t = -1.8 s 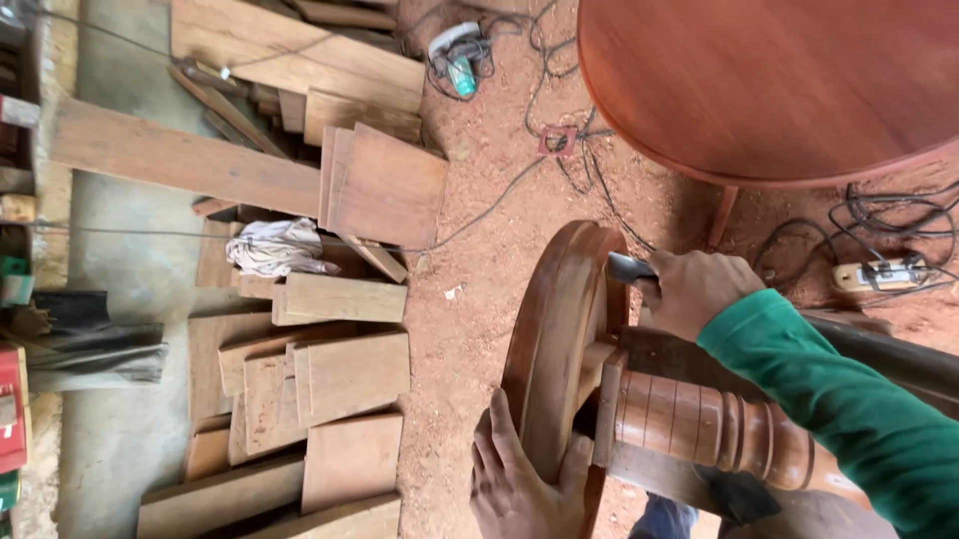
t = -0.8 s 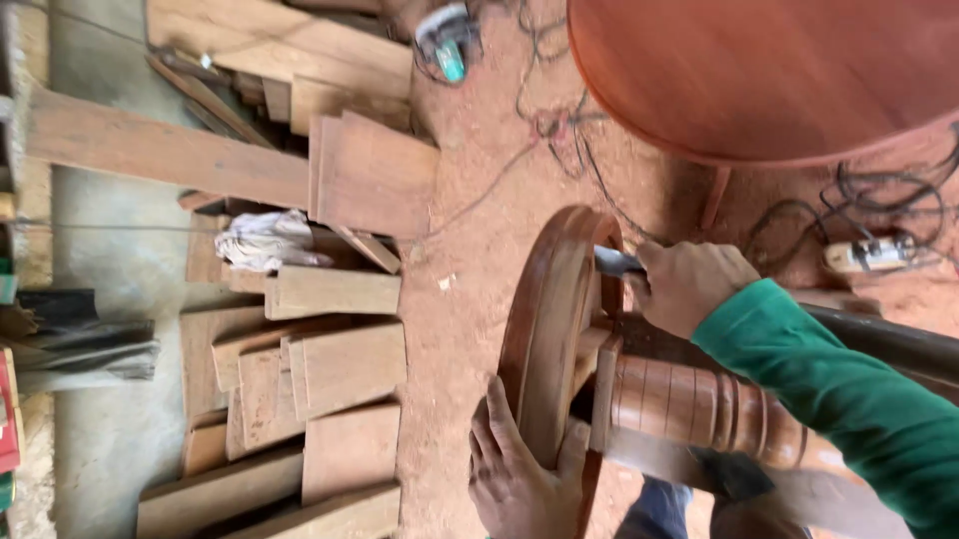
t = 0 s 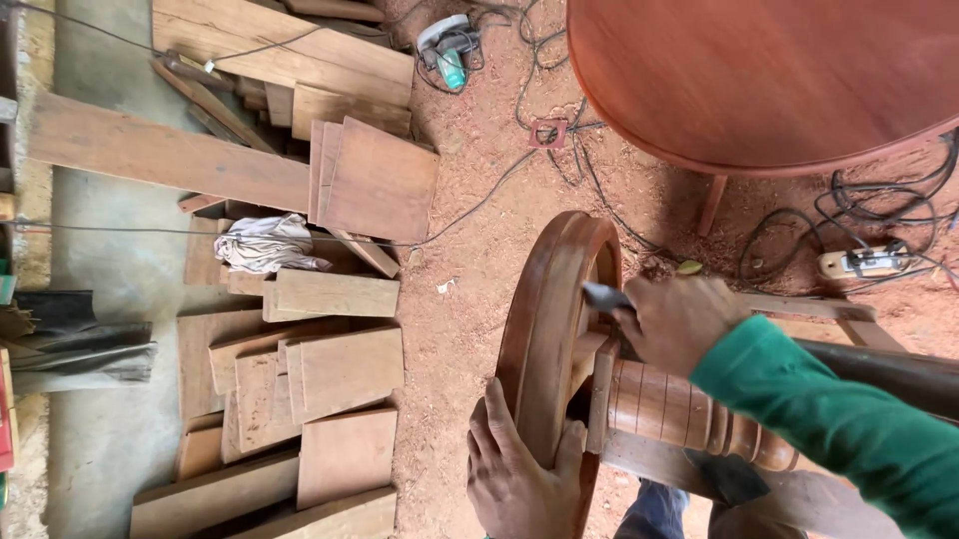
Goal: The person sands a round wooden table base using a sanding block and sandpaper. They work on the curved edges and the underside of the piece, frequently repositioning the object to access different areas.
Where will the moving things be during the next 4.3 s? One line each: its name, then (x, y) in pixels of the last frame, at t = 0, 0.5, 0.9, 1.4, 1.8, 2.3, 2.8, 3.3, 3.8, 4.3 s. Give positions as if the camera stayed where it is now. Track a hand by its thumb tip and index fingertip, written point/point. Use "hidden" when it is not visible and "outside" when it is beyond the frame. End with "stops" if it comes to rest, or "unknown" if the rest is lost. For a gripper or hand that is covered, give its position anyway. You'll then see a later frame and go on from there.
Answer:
round wooden pedestal table with unfinished rim: (641, 400) (645, 406) (647, 406) (644, 401) (647, 399) (645, 401) (648, 400) (654, 398) stops
long chisel with dark handle: (832, 362) (833, 329) (845, 344) (836, 356) (833, 355) (832, 359) (834, 317) (835, 352) (834, 333) (836, 349)
right hand: (626, 307)/(648, 304) (633, 287)/(657, 280) (640, 301)/(652, 287) (626, 318)/(645, 314) (628, 314)/(650, 313) (628, 313)/(648, 309) (637, 292)/(649, 286) (632, 285)/(659, 285) (630, 286)/(653, 280) (633, 298)/(653, 296)

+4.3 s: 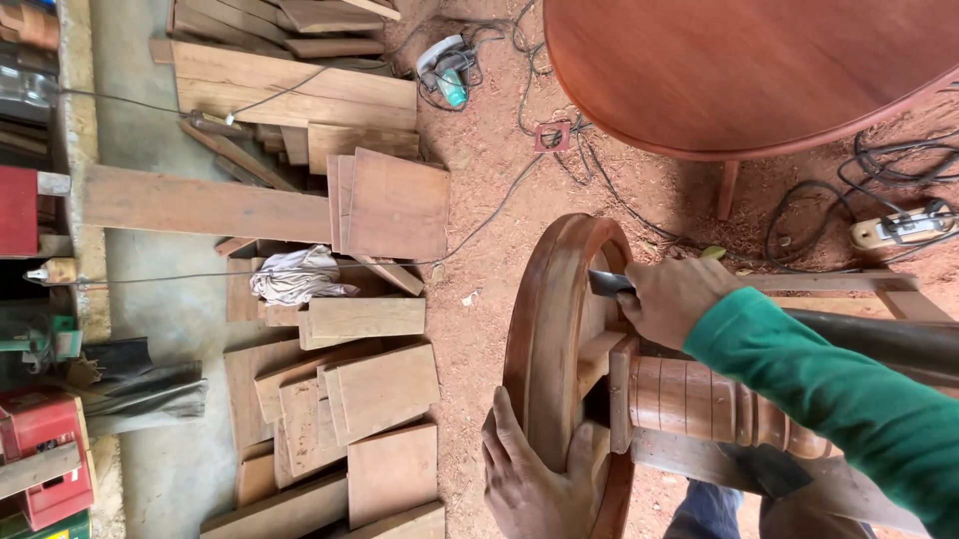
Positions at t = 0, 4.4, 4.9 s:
round wooden pedestal table with unfinished rim: (659, 395) hidden (659, 373)
long chisel with dark handle: (839, 329) (808, 260) (824, 293)
right hand: (629, 296)/(651, 291) (638, 248)/(650, 252) (632, 270)/(655, 267)

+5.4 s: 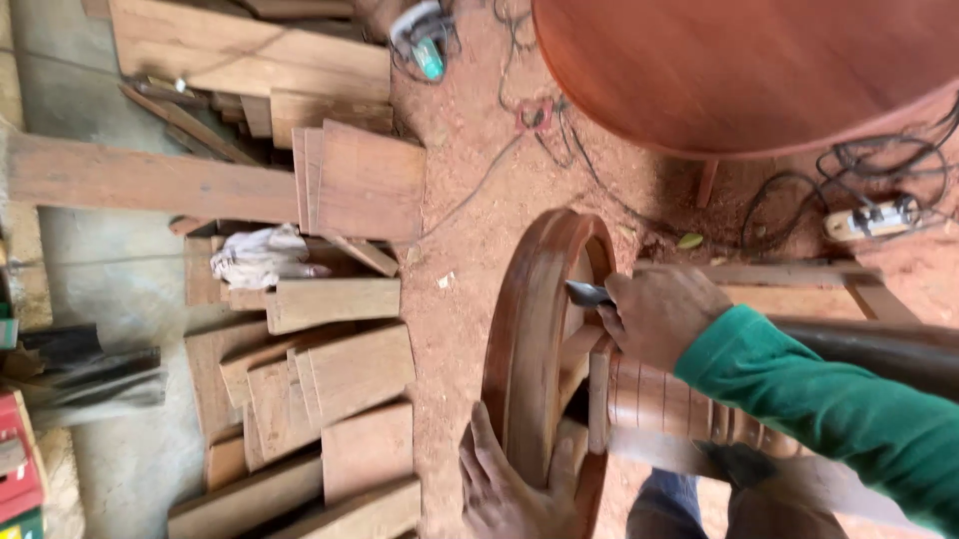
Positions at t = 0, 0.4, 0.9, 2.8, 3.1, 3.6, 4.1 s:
round wooden pedestal table with unfinished rim: (641, 398) (648, 406) (635, 407) (553, 491) (637, 416) (625, 396) (623, 379)
long chisel with dark handle: (824, 341) (849, 321) (824, 328) hidden (800, 195) (769, 162) (763, 172)
left hand: (567, 438)/(476, 408) (569, 438)/(474, 410) (568, 442)/(474, 413) (841, 522)/(752, 386) (522, 416)/(460, 377) (517, 434)/(482, 403) (520, 429)/(479, 394)
right hand: (612, 311)/(628, 304) (626, 283)/(650, 282) (610, 306)/(631, 298) unknown

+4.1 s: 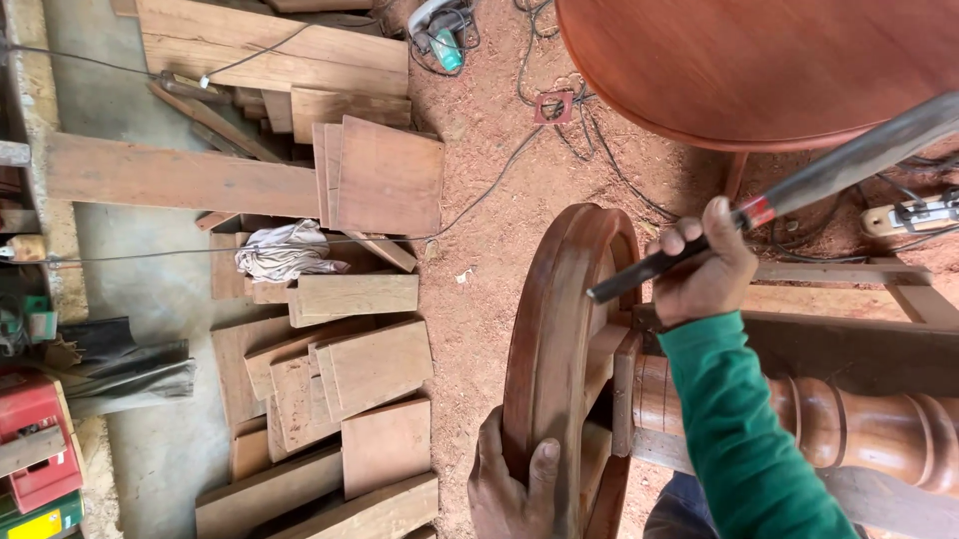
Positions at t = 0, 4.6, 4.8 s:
round wooden pedestal table with unfinished rim: (656, 395) (727, 347) (727, 347)
left hand: (549, 444)/(505, 406) outside outside

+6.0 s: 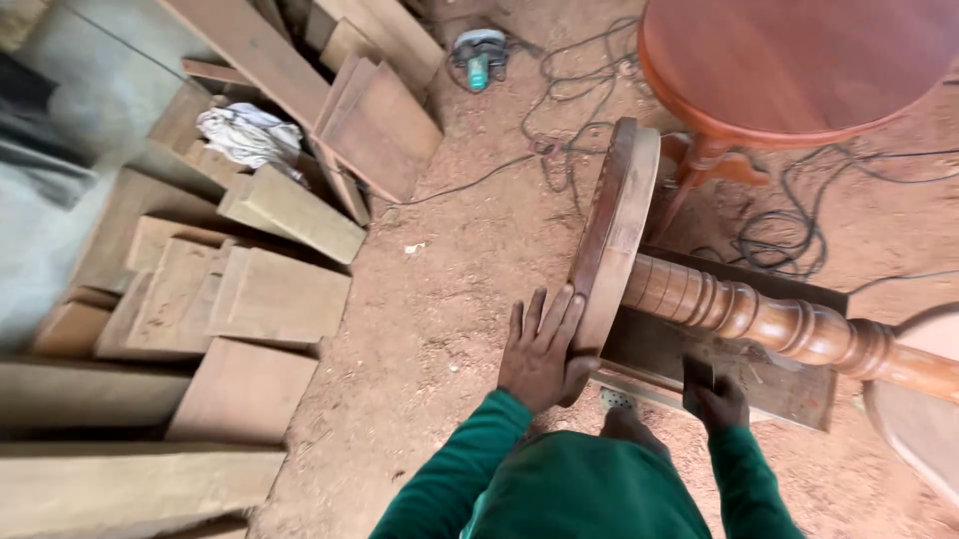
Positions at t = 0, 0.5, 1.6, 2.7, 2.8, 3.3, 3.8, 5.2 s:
round wooden pedestal table with unfinished rim: (667, 290) (684, 290) (638, 300) (623, 306) (604, 313) (605, 305) (633, 302) (619, 305)
dark piece of sandpaper: (698, 380) (711, 362) (681, 152) (686, 110) (701, 106) (659, 118) (663, 111) (680, 117)
left hand: (600, 360)/(579, 298) (587, 353)/(569, 303) (632, 224)/(602, 182) (645, 212)/(613, 174) (646, 210)/(612, 173) (649, 199)/(615, 167) (647, 202)/(613, 170) (627, 217)/(594, 186)
right hand: (687, 384)/(702, 379) (720, 367)/(730, 343) (651, 181)/(672, 137) (678, 171)/(680, 110) (674, 184)/(670, 122) (651, 178)/(652, 125) (660, 149)/(649, 117) (652, 150)/(673, 106)

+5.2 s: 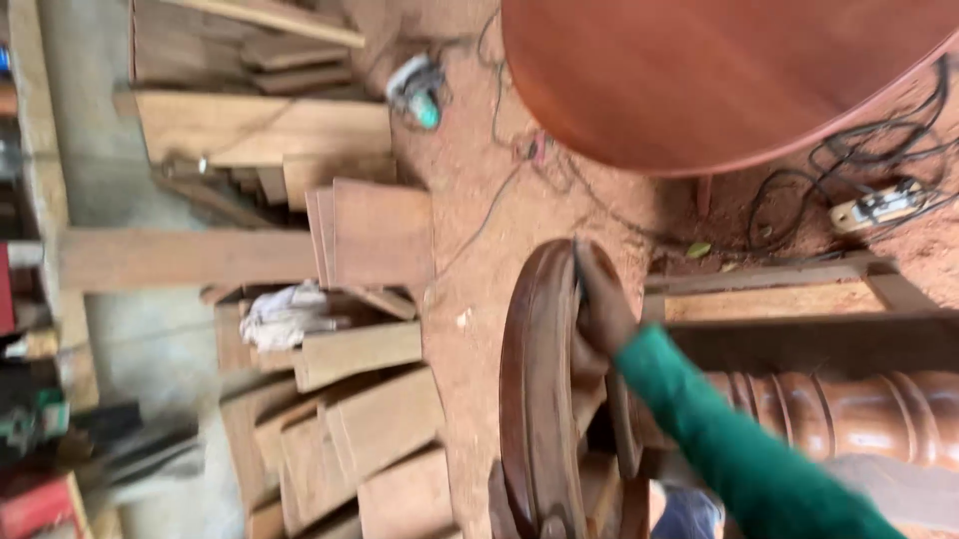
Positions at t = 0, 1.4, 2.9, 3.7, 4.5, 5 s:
round wooden pedestal table with unfinished rim: (652, 419) (687, 414) (683, 437) outside outside outside
dark piece of sandpaper: (581, 262) (589, 309) (548, 356) (547, 400) (555, 423) (580, 387)
left hand: (547, 502)/(501, 455) (553, 528)/(504, 480) (536, 525)/(504, 463) outside/(496, 486) outside/(484, 485) outside/(484, 487)
right hand: (577, 293)/(570, 237) (586, 326)/(579, 291) (616, 425)/(550, 361) (554, 429)/(530, 398) (575, 455)/(534, 425) (586, 432)/(556, 382)

